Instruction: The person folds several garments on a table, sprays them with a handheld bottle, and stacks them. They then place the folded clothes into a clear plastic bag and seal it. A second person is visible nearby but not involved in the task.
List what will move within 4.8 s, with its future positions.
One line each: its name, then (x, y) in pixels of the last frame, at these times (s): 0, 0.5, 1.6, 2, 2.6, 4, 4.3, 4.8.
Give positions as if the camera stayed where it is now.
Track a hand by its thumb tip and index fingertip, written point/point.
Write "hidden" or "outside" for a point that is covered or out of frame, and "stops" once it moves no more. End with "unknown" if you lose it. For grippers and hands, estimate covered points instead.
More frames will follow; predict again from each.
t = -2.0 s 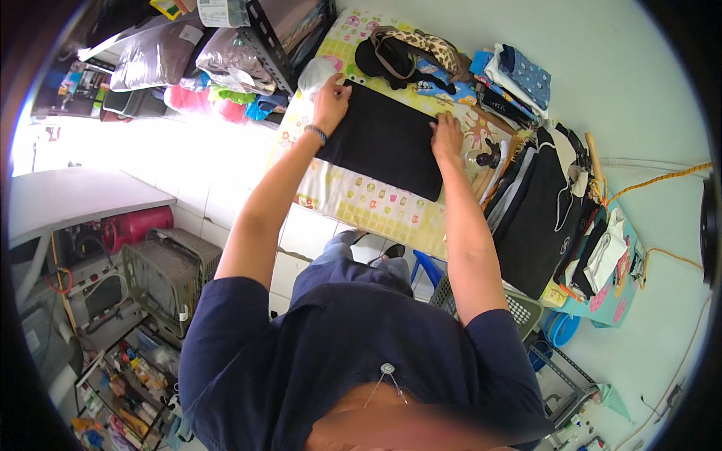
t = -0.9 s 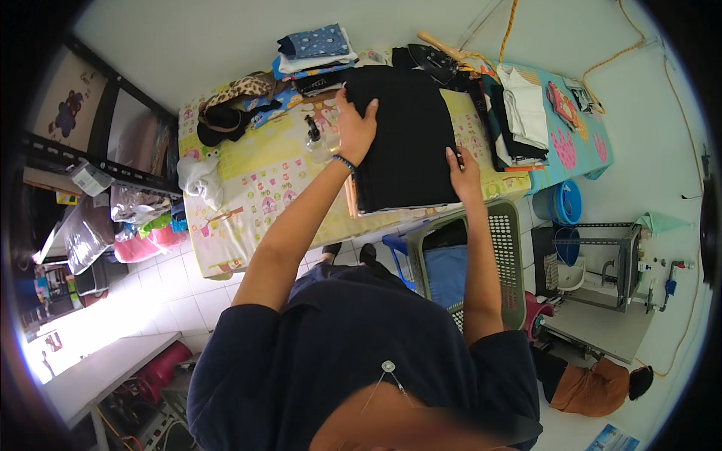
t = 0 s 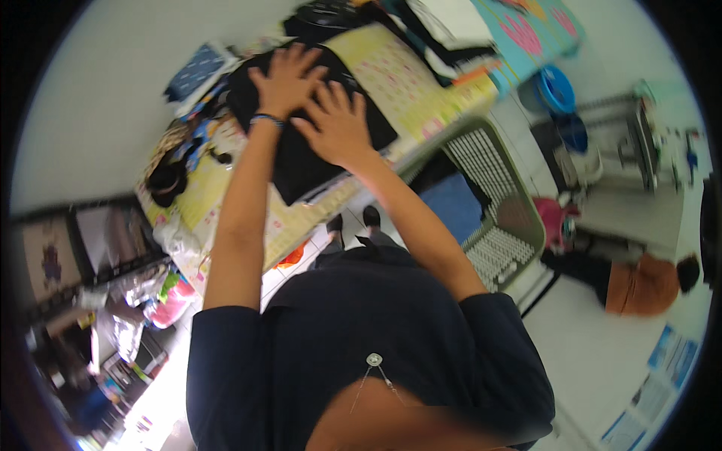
blue folded garment: (451, 209) (451, 209) (437, 213) (444, 215) (454, 218) (307, 122) stops
left hand: (316, 85)/(316, 63) (323, 116)/(319, 84) (321, 114)/(318, 83) (396, 138)/(393, 113) (450, 206)/(449, 205) (320, 46)/(306, 48) (333, 74)/(322, 44) (302, 79)/(297, 52)
right hand: (295, 124)/(302, 95) (456, 208)/(469, 202) (452, 213)/(459, 200) (459, 215)/(463, 200) (463, 236)/(463, 226) (345, 151)/(327, 151) (372, 137)/(373, 127) (318, 102)/(342, 71)

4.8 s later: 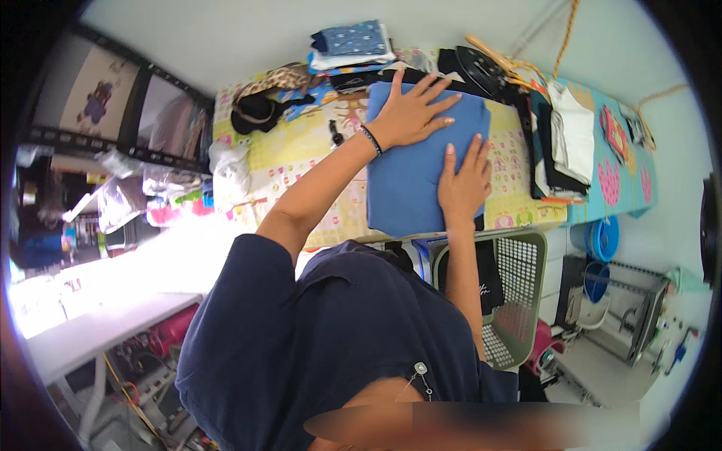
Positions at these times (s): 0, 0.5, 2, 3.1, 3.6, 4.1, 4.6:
blue folded garment: (426, 158) (426, 158) (426, 168) (434, 143) (430, 137) (419, 153) (435, 171)
clear spray bottle with black trigger: (337, 139) (332, 138) (509, 245) (517, 241) (487, 265) (518, 250) (541, 178)
left hand: (447, 124)/(458, 97) (348, 137)/(340, 132) (474, 110)/(464, 108) (481, 208)/(486, 169) (471, 152)/(463, 139) (451, 104)/(450, 75) (431, 141)/(454, 134)
right hand: (448, 151)/(479, 139) (385, 142)/(404, 115) (527, 196)/(494, 198) (542, 202)/(518, 190) (502, 232)/(488, 212) (544, 207)/(513, 191) (530, 130)/(501, 142)

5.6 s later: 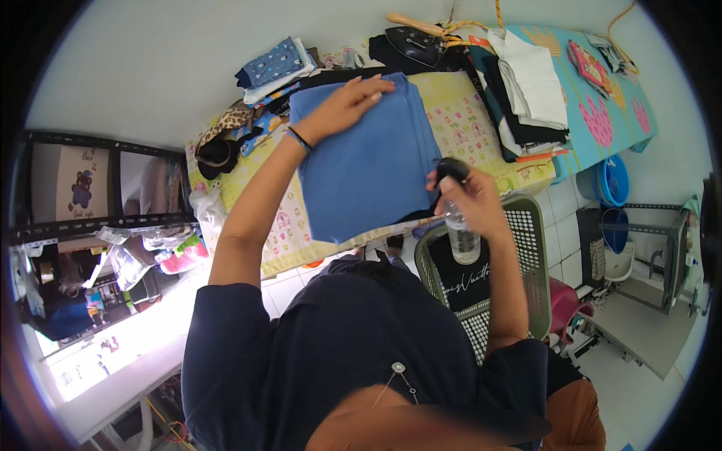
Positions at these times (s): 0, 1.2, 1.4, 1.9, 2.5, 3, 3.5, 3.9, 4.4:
clear spray bottle with black trigger: (459, 219) (463, 317) (458, 316) (464, 317) (497, 372) (412, 280) (416, 287) (451, 228) (377, 168)
black T-shirt with white script lettering: (465, 276) (471, 263) (461, 260) (468, 262) (502, 305) (368, 147) (367, 155) (359, 160) (385, 141)
left hand: (380, 98)/(391, 86) (455, 277)/(453, 276) (439, 274)/(435, 271) (451, 269)/(444, 282) (496, 284)/(495, 267) (342, 137)/(330, 106) (335, 151)/(290, 110) (394, 202)/(393, 166) (310, 76)/(308, 77)
right hand: (438, 183)/(435, 177) (482, 299)/(482, 298) (476, 295)/(483, 297) (488, 292)/(484, 295) (535, 346)/(524, 347) (449, 224)/(440, 227) (438, 236)/(442, 233) (445, 158)/(444, 169) (327, 102)/(348, 120)

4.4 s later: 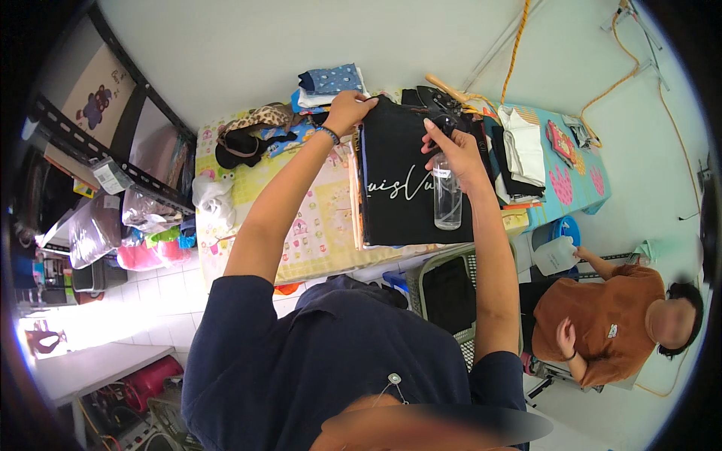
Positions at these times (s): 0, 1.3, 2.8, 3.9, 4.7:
clear spray bottle with black trigger: (446, 183) (496, 211) (450, 332) hidden hidden
black T-shirt with white script lettering: (415, 175) (405, 181) (368, 187) stops
left hand: (376, 102)/(366, 103) (454, 114)/(448, 102) (441, 304)/(439, 289) (444, 296)/(443, 284) (459, 309)/(468, 298)
right hand: (427, 124)/(427, 143) (518, 160)/(499, 178) (446, 323)/(451, 322) (452, 314)/(457, 309) (450, 315)/(452, 311)

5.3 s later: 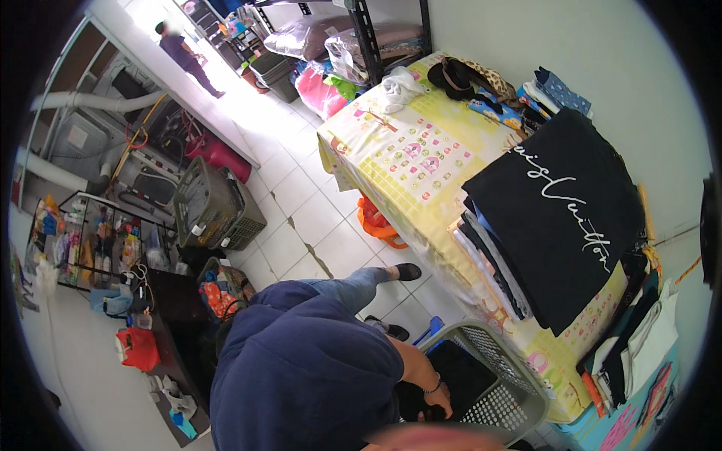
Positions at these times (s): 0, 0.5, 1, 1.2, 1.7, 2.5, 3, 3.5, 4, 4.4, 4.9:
clear spray bottle with black trigger: hidden (408, 429) outside outside (666, 336) (605, 292) (558, 302) (555, 308) (600, 315) (654, 261) (588, 361)
plain black folded garment: (453, 380) (442, 390) (415, 437) outside (621, 188) (572, 199) (571, 186) (562, 213) (576, 194) (579, 172) (589, 179)
left hand: (431, 407)/(447, 418) (413, 381)/(421, 377) (410, 414)/(419, 409) (431, 440)/(461, 438) (626, 118)/(618, 116) (580, 149)/(582, 132) (588, 143)/(596, 129) (601, 166)/(606, 158) (606, 171)/(621, 176) (583, 170)/(605, 183) (633, 148)/(640, 147)
right hand: (417, 414)/(431, 415) (409, 416)/(416, 418) outside outside (705, 243)/(678, 257) (628, 229)/(615, 240) (598, 230)/(581, 256) (625, 240)/(593, 255) (670, 250)/(621, 261) (671, 163)/(653, 204) (638, 297)/(603, 319)

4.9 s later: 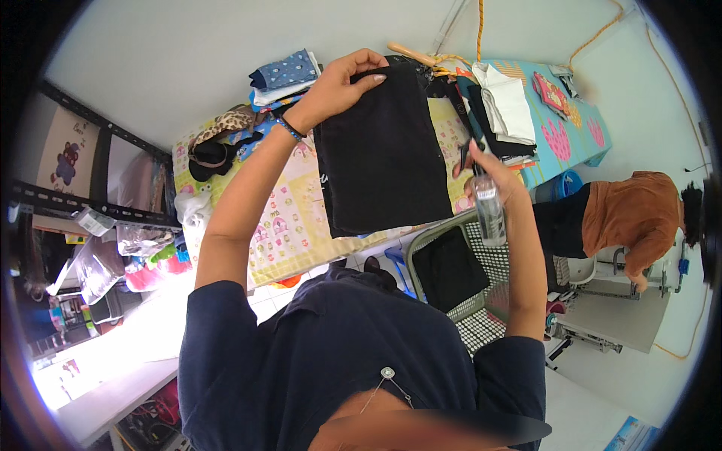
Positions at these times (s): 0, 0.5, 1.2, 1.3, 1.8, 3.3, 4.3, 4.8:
clear spray bottle with black trigger: (486, 198) (441, 226) (451, 305) (464, 312) (445, 299) (486, 285) (449, 323) (439, 328)
left hand: (382, 79)/(384, 68) (391, 120)/(406, 102) (427, 274)/(452, 253) (448, 287)/(457, 266) (429, 254)/(428, 241) (448, 279)/(456, 274) (431, 285)/(448, 272) (413, 295)/(444, 289)
right hand: (472, 141)/(467, 171) (406, 188)/(416, 198) (438, 293)/(456, 284) (454, 300)/(466, 295) (438, 292)/(444, 293) (483, 257)/(480, 267) (466, 300)/(460, 304) (455, 304)/(449, 309)

